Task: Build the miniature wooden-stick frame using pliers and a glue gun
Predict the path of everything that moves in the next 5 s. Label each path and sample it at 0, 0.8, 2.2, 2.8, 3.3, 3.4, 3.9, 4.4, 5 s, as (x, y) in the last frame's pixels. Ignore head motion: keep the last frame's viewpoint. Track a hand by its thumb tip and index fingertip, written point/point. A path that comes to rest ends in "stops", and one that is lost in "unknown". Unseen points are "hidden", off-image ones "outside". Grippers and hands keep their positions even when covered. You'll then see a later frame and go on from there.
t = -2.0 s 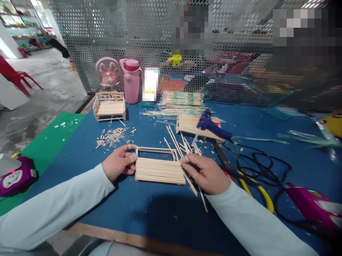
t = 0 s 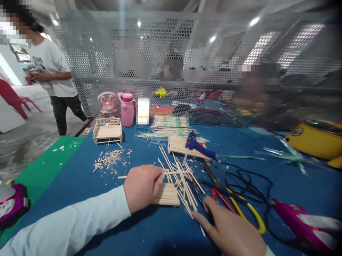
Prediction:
dark blue-handled pliers: (199, 196) (223, 157) (181, 175) (177, 177) (175, 174) (174, 173) (177, 173) (180, 176) (182, 186)
thin wooden stick: (162, 174) (180, 185) (164, 157) (165, 159) (164, 159) (164, 158) (163, 159) (166, 166) (169, 172)
left hand: (163, 175)/(160, 181) (172, 185)/(173, 187) (160, 161)/(156, 176) (161, 164)/(157, 179) (162, 161)/(160, 178) (161, 160)/(159, 177) (161, 163)/(156, 177) (165, 170)/(160, 182) (167, 174)/(162, 190)
right hand: (195, 206)/(206, 213) (233, 188)/(233, 177) (187, 188)/(170, 163) (184, 189)/(168, 166) (183, 189)/(170, 164) (183, 188)/(170, 163) (187, 187)/(169, 164) (185, 187)/(175, 170) (185, 199)/(182, 202)

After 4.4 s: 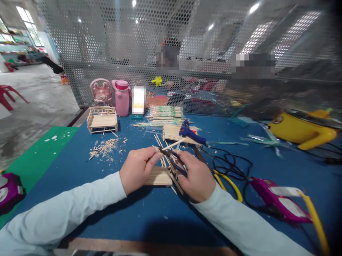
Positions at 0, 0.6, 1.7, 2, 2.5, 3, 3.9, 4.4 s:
dark blue-handled pliers: (174, 160) (176, 168) (192, 160) stops
half-slatted wooden stick frame: (157, 175) (157, 175) (157, 175) (157, 175) (157, 175) (151, 163) (151, 168) (150, 167)
thin wooden stick: (162, 150) (164, 154) (163, 163) (163, 165) (146, 166) stops
left hand: (160, 153)/(156, 165) (163, 156)/(158, 171) (163, 180)/(173, 175) (155, 166)/(161, 157) (131, 154)/(126, 152) (137, 160)/(129, 155) (136, 161)/(129, 155) (135, 159)/(129, 155)
right hand: (178, 169)/(169, 154) (178, 178)/(175, 181) (197, 192)/(185, 181) (172, 165)/(167, 169) (164, 161)/(161, 166) (165, 163)/(162, 168) (170, 144)/(166, 121) (170, 164)/(162, 166)

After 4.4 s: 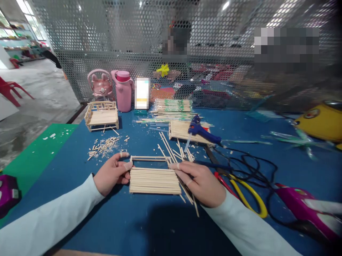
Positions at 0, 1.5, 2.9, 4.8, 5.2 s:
blue hot glue gun: (201, 132) (201, 132) (201, 132) (222, 120) (240, 127)
thin wooden stick: (152, 169) (150, 169) hidden hidden (158, 158)
left hand: (137, 161)/(131, 156) (138, 166)/(131, 155) (153, 196)/(155, 183) (150, 172)/(156, 173) (146, 156)/(154, 155)
right hand: (178, 168)/(169, 170) (162, 194)/(157, 172) (161, 192)/(156, 173) (214, 122)/(212, 126) (234, 130)/(233, 148)

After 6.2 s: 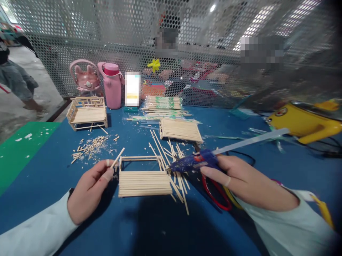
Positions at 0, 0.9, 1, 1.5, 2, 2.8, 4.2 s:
blue hot glue gun: (197, 164) (186, 154) (170, 154) (148, 158) (148, 159) (183, 126) (188, 129)
thin wooden stick: (115, 161) (142, 217) (144, 217) (144, 218) (144, 215) (147, 178) (154, 161)
left hand: (117, 167)/(119, 167) (125, 209)/(140, 202) (127, 210)/(142, 202) (135, 205)/(140, 200) (136, 205)/(142, 201) (131, 174)/(140, 174) (142, 161)/(142, 164)
right hand: (198, 165)/(201, 172) (185, 159)/(181, 163) (168, 159)/(163, 158) (147, 159)/(149, 163) (147, 160)/(146, 162) (187, 131)/(186, 127) (177, 164)/(171, 162)

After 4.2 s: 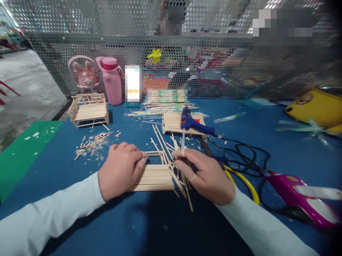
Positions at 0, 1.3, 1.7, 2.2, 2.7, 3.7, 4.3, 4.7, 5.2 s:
half-slatted wooden stick frame: (152, 174) (139, 173) (141, 173) (150, 173) (147, 172) (150, 174) (146, 172) stops
thin wooden stick: (155, 156) (125, 165) (132, 166) (140, 168) stops
left hand: (142, 156)/(143, 160) (124, 173)/(118, 150) (123, 171)/(120, 152) (147, 194)/(150, 172) (152, 187)/(160, 174) (146, 190)/(152, 173) (130, 188)/(121, 163) (130, 185)/(124, 165) (129, 184)/(123, 165)
right hand: (179, 159)/(173, 157) (137, 168)/(135, 172) (146, 160)/(136, 152) (177, 162)/(171, 165) (172, 164)/(167, 168) (175, 165)/(173, 166) (169, 185)/(169, 170) (167, 184)/(168, 171) (167, 186)/(169, 167)

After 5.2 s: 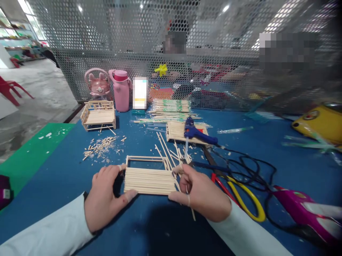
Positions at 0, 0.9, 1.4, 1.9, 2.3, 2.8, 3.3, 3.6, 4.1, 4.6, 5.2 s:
half-slatted wooden stick frame: (150, 177) (149, 176) (150, 176) (153, 178) (148, 181) stops
thin wooden stick: hidden hidden hidden hidden (159, 156) (162, 159) (161, 154) (159, 151) (148, 168) (147, 169) (149, 172)
left hand: (133, 187)/(128, 168) (161, 201)/(159, 175) (165, 212)/(163, 180) (156, 195)/(159, 176) (147, 198)/(153, 179) (124, 167)/(124, 155) (126, 168)/(124, 156) (129, 171)/(126, 156) (124, 160)/(122, 153) (126, 161)/(124, 155) (129, 165)/(124, 156)
right hand: (170, 193)/(172, 174) (170, 192)/(165, 170) (178, 175)/(172, 176) (182, 189)/(186, 193) (174, 172)/(175, 174) (183, 169)/(181, 171) (176, 167)/(175, 172) (176, 163)/(175, 168) (171, 170)/(169, 175) (169, 171)/(166, 176) (173, 172)/(172, 175)

